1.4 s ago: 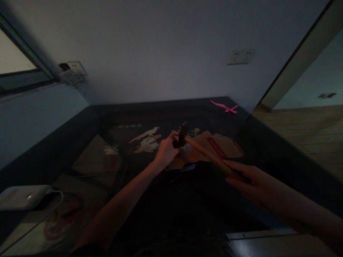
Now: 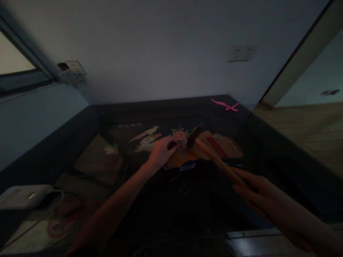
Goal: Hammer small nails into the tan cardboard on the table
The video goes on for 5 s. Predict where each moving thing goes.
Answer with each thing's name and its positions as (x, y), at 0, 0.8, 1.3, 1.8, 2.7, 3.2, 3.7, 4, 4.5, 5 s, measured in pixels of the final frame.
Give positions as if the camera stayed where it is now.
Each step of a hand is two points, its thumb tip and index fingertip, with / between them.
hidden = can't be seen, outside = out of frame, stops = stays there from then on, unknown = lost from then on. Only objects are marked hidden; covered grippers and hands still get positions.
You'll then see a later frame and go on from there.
wooden-handled hammer: (219, 161) (226, 159) (228, 160) (227, 161) (226, 149) (223, 142) (221, 146) (220, 150) (219, 150) (217, 150)
small metal nail: (182, 188) hidden hidden (186, 139) (185, 144) (185, 144) (186, 144) (187, 143) (187, 144) (184, 143)
left hand: (177, 146)/(178, 146) (184, 186)/(184, 185) (181, 189)/(187, 187) (185, 138)/(186, 138) (184, 144)/(186, 142) (185, 144)/(186, 143) (185, 145)/(187, 143) (185, 144)/(187, 143) (185, 144)/(186, 143) (184, 146)/(186, 140)
right hand: (230, 183)/(223, 169) (237, 185)/(231, 171) (239, 185)/(232, 171) (237, 186)/(232, 172) (240, 178)/(233, 162) (239, 176)/(230, 158) (236, 179)/(227, 161) (234, 178)/(223, 160) (234, 179)/(223, 162) (231, 177)/(221, 161)

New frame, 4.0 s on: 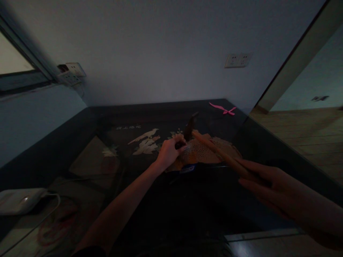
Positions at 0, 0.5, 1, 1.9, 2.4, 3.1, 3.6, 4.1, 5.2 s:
wooden-handled hammer: (219, 152) (218, 152) (216, 152) (215, 157) (217, 155) (213, 156) (214, 154) (216, 153) (215, 152)
small metal nail: (186, 146) (187, 146) (184, 145) (182, 146) (183, 147) (181, 147) stops
left hand: (185, 147)/(186, 146) (185, 146)/(186, 145) (184, 148)/(185, 142) (182, 147)/(184, 146) (183, 147)/(184, 145) (183, 148)/(185, 148) (183, 148)/(184, 147) (183, 149)/(185, 144) (180, 149)/(180, 149)
right hand: (233, 179)/(222, 162) (234, 181)/(222, 164) (230, 178)/(221, 163) (230, 184)/(220, 165) (233, 181)/(222, 166) (227, 180)/(217, 164) (227, 180)/(218, 165) (229, 179)/(219, 163) (229, 178)/(220, 163)

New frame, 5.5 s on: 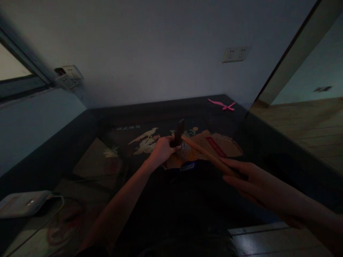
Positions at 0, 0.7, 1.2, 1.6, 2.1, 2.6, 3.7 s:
wooden-handled hammer: (207, 153) (205, 156) (215, 154) (226, 157) (237, 157) (236, 159) (232, 156)
small metal nail: hidden hidden hidden hidden (191, 187) (191, 191) (187, 141)
left hand: (179, 147)/(180, 145) (179, 148)/(180, 146) (179, 147)/(181, 146) (179, 147)/(180, 145) (190, 197)/(187, 190) (185, 193)/(188, 194) (187, 140)/(187, 139)
right hand: (220, 179)/(212, 164) (219, 179)/(211, 164) (229, 182)/(220, 165) (243, 186)/(235, 168) (245, 188)/(239, 171) (245, 189)/(237, 171) (239, 181)/(234, 167)

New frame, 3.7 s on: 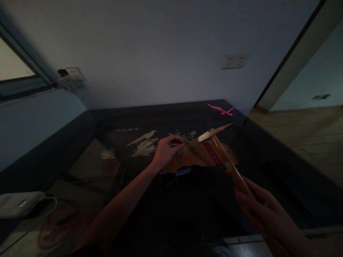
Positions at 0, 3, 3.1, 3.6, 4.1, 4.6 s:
wooden-handled hammer: (228, 161) (217, 154) (214, 157) (213, 157) (218, 157) (229, 161)
left hand: (183, 144)/(183, 143) (184, 149)/(183, 145) (184, 150)/(183, 144) (183, 150)/(183, 144) (184, 149)/(183, 144) (181, 143)/(180, 135)
right hand: (233, 187)/(229, 173) (231, 184)/(222, 167) (229, 184)/(220, 168) (228, 183)/(219, 167) (231, 184)/(223, 168) (245, 194)/(238, 177)

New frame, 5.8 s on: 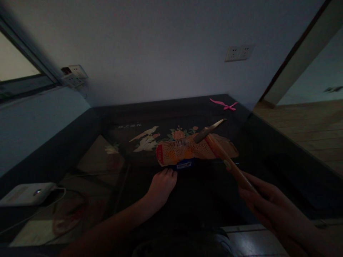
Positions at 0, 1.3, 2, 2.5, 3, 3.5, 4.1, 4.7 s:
wooden-handled hammer: (226, 159) (229, 155) (225, 144) (225, 139) (217, 142) (216, 142) (215, 149) (216, 147)
left hand: (168, 178)/(173, 178) (185, 140)/(187, 138) (185, 141)/(187, 140) stops
right hand: (237, 187)/(231, 170) (233, 178)/(225, 173) (233, 171)/(229, 166) (234, 167)/(232, 167) (228, 167)/(224, 163) (229, 167)/(223, 163) (228, 170)/(221, 165) (230, 171)/(224, 168)

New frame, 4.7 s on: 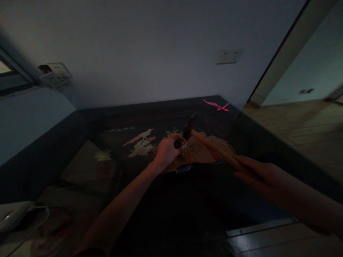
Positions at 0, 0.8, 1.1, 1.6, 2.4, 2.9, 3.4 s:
wooden-handled hammer: (217, 150) (217, 152) (216, 152) (228, 162) (239, 167) (234, 166) (229, 162)
left hand: (183, 146)/(185, 143) (183, 146)/(186, 142) (182, 147)/(186, 141) (181, 145)/(185, 140) (175, 189)/(176, 190) (186, 145)/(187, 144) (187, 144)/(188, 144)
right hand: (232, 174)/(226, 171) (231, 175)/(223, 171) (229, 176)/(220, 170) (237, 194)/(230, 182) (242, 199)/(236, 182) (237, 193)/(230, 179) (233, 187)/(228, 176)

